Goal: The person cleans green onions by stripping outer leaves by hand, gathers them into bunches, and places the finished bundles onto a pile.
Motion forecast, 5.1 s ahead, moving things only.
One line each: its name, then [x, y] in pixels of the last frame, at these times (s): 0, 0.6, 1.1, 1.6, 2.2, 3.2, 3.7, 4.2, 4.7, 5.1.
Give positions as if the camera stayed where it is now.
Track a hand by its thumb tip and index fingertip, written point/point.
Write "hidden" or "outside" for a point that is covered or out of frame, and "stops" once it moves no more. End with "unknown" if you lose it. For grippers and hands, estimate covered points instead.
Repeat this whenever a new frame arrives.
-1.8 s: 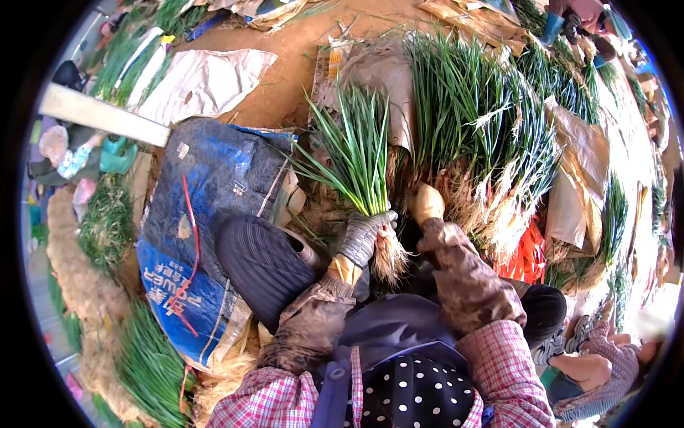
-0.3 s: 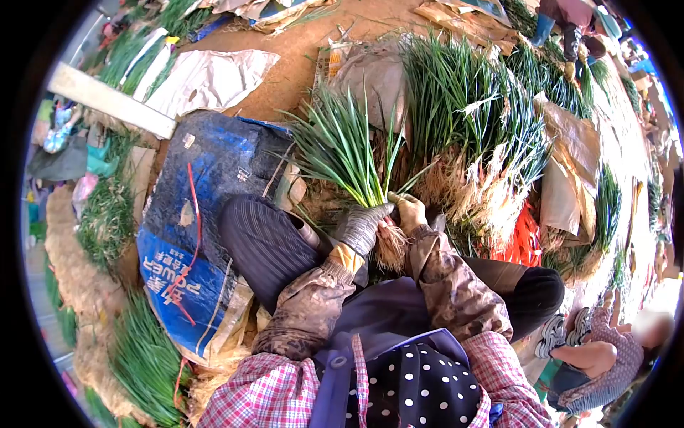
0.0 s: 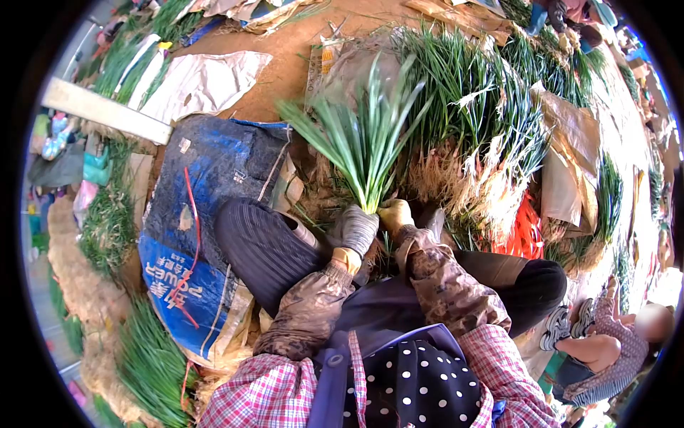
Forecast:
large green onion bunch: [366, 166] [367, 179] [377, 178] [369, 177] [364, 176] [375, 176] [393, 184] [401, 188] [391, 188] [397, 185]
left hand: [371, 214]/[364, 218] [387, 209]/[384, 205] [394, 207]/[392, 208] [389, 205]/[390, 205] [386, 201]/[386, 194] [397, 205]/[399, 204] [413, 215]/[416, 205] [420, 221]/[425, 217] [404, 222]/[404, 214] [415, 220]/[420, 214]
right hand: [378, 206]/[379, 207] [391, 192]/[394, 202] [395, 192]/[396, 192] [397, 174]/[394, 176] [389, 189]/[390, 195] [407, 193]/[401, 193] [470, 157]/[479, 162] [436, 220]/[433, 221] [418, 224]/[420, 221] [472, 145]/[483, 146]

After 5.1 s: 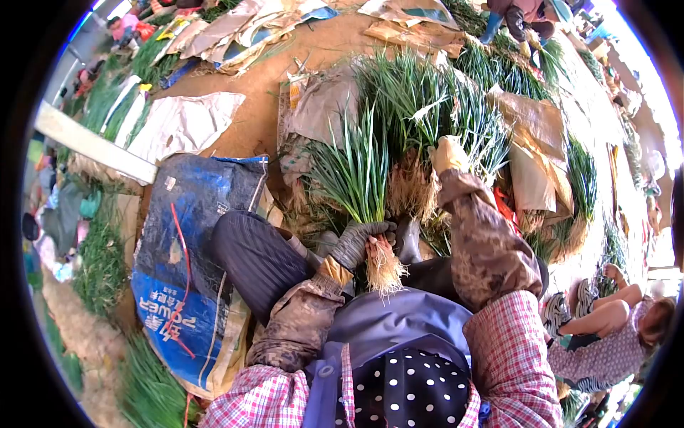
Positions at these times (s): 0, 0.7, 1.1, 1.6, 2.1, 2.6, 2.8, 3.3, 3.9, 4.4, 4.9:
large green onion bunch: [363, 198] [362, 200] [369, 198] [364, 199] [371, 203] [367, 205] [364, 204] [369, 206] [372, 209] [364, 207] [364, 201]
left hand: [384, 227]/[389, 222] [383, 220]/[391, 219] [383, 225]/[392, 218] [384, 225]/[389, 214] [392, 230]/[392, 231] [383, 223]/[390, 220] [381, 224]/[391, 223] [383, 224]/[391, 215] [391, 236]/[394, 235] [380, 230]/[386, 218] [375, 222]/[383, 202]
right hand: [430, 152]/[442, 152] [395, 196]/[383, 201] [388, 223]/[391, 219] [440, 168]/[442, 172] [407, 198]/[408, 203] [396, 202]/[387, 203] [391, 202]/[384, 204] [420, 246]/[432, 237] [402, 198]/[410, 196] [399, 198]/[386, 205] [401, 216]/[405, 217]

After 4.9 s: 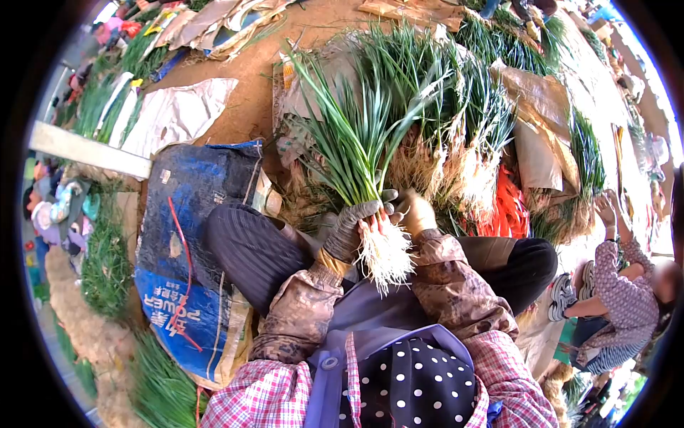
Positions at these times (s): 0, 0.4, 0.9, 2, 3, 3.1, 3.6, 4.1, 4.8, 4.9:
large green onion bunch: [362, 182] [363, 181] [369, 184] [372, 186] [376, 191] [374, 190] [384, 194] stops
left hand: [375, 205]/[383, 182] [382, 208]/[387, 191] [384, 210]/[391, 201] [388, 210]/[397, 200] [388, 218]/[399, 202] [388, 216]/[398, 201] [397, 220]/[401, 227] [394, 222]/[399, 211] [388, 228]/[401, 214] [384, 227]/[400, 213]
right hand: [403, 196]/[407, 197] [428, 178]/[434, 178] [407, 196]/[407, 195] [397, 233]/[392, 224] [439, 164]/[444, 172] [436, 174]/[438, 182] [423, 204]/[416, 206] [411, 205]/[404, 206] [399, 210]/[396, 210] [397, 218]/[398, 215]

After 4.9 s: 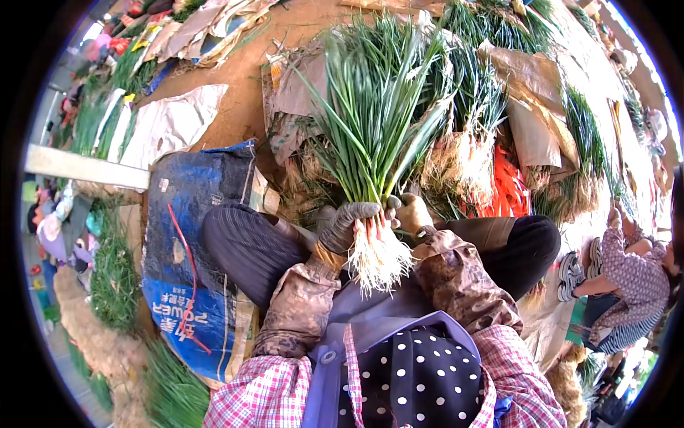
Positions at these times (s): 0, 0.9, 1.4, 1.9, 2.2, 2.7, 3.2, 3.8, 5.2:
large green onion bunch: [369, 180] [370, 183] [363, 182] [329, 173] [315, 184] [133, 228] [181, 287] stops
left hand: [375, 212]/[392, 197] [383, 210]/[385, 219] [377, 210]/[392, 199] [359, 196]/[376, 203] [355, 197]/[371, 208] [160, 217]/[164, 202] [201, 282]/[206, 280] [194, 306]/[180, 310] [196, 264]/[179, 256]
right hand: [394, 205]/[394, 202] [396, 192]/[396, 191] [397, 197]/[391, 205] [384, 161]/[382, 149] [374, 174]/[372, 166] [368, 223]/[372, 236] [373, 231]/[372, 234] [375, 235]/[373, 236] [418, 177]/[418, 161]

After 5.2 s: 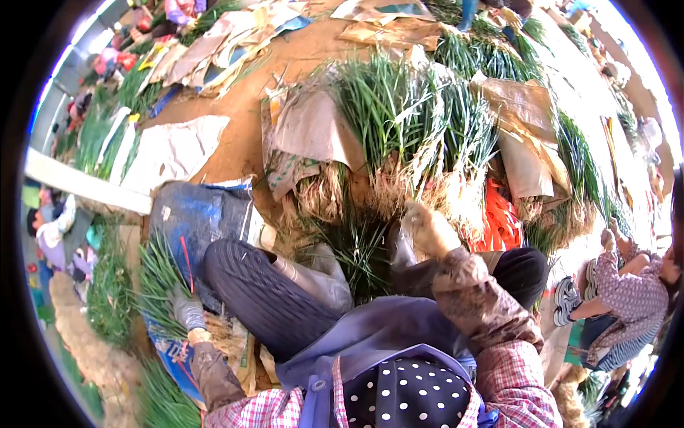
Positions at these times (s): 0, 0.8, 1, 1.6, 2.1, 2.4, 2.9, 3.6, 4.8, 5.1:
small green onion bunch: hidden hidden hidden [422, 175] [382, 138] [368, 156] [389, 175] [374, 190] [336, 207] [344, 200]
left hand: [195, 293]/[179, 284] [383, 204]/[380, 193] [404, 207]/[402, 194] [419, 208]/[417, 209] [395, 174]/[396, 163] [383, 181]/[386, 180] [396, 196]/[397, 201] [382, 205]/[385, 212] [359, 217]/[365, 217] [373, 219]/[372, 212]
right hand: [406, 218]/[407, 203] [410, 245]/[416, 251] [447, 141]/[446, 147] [416, 199]/[416, 199] [427, 148]/[432, 153] [433, 100]/[442, 103] [395, 212]/[399, 210] [404, 207]/[398, 211] [396, 149]/[403, 152] [392, 172]/[403, 173]

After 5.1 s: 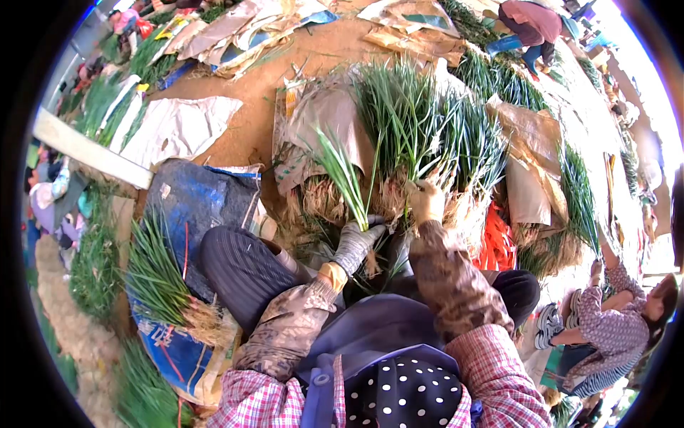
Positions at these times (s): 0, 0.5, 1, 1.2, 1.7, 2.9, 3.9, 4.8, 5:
small green onion bunch: [357, 205] [370, 215] [366, 218] [368, 219] [369, 218] [366, 214] [369, 215] [365, 221] [355, 212]
left hand: [384, 228]/[382, 221] [388, 234]/[382, 235] [380, 235]/[378, 238] [386, 239]/[385, 239] [382, 242]/[381, 242] [384, 238]/[384, 237] [386, 237]/[382, 238] [378, 241]/[376, 240] [372, 231]/[370, 232]
right hand: [407, 185]/[416, 186] [399, 216]/[395, 221] [383, 230]/[387, 228] [395, 229]/[391, 232] [385, 230]/[390, 230] [391, 220]/[383, 221] [398, 255]/[404, 257] [385, 246]/[388, 247] [367, 291]/[376, 286]

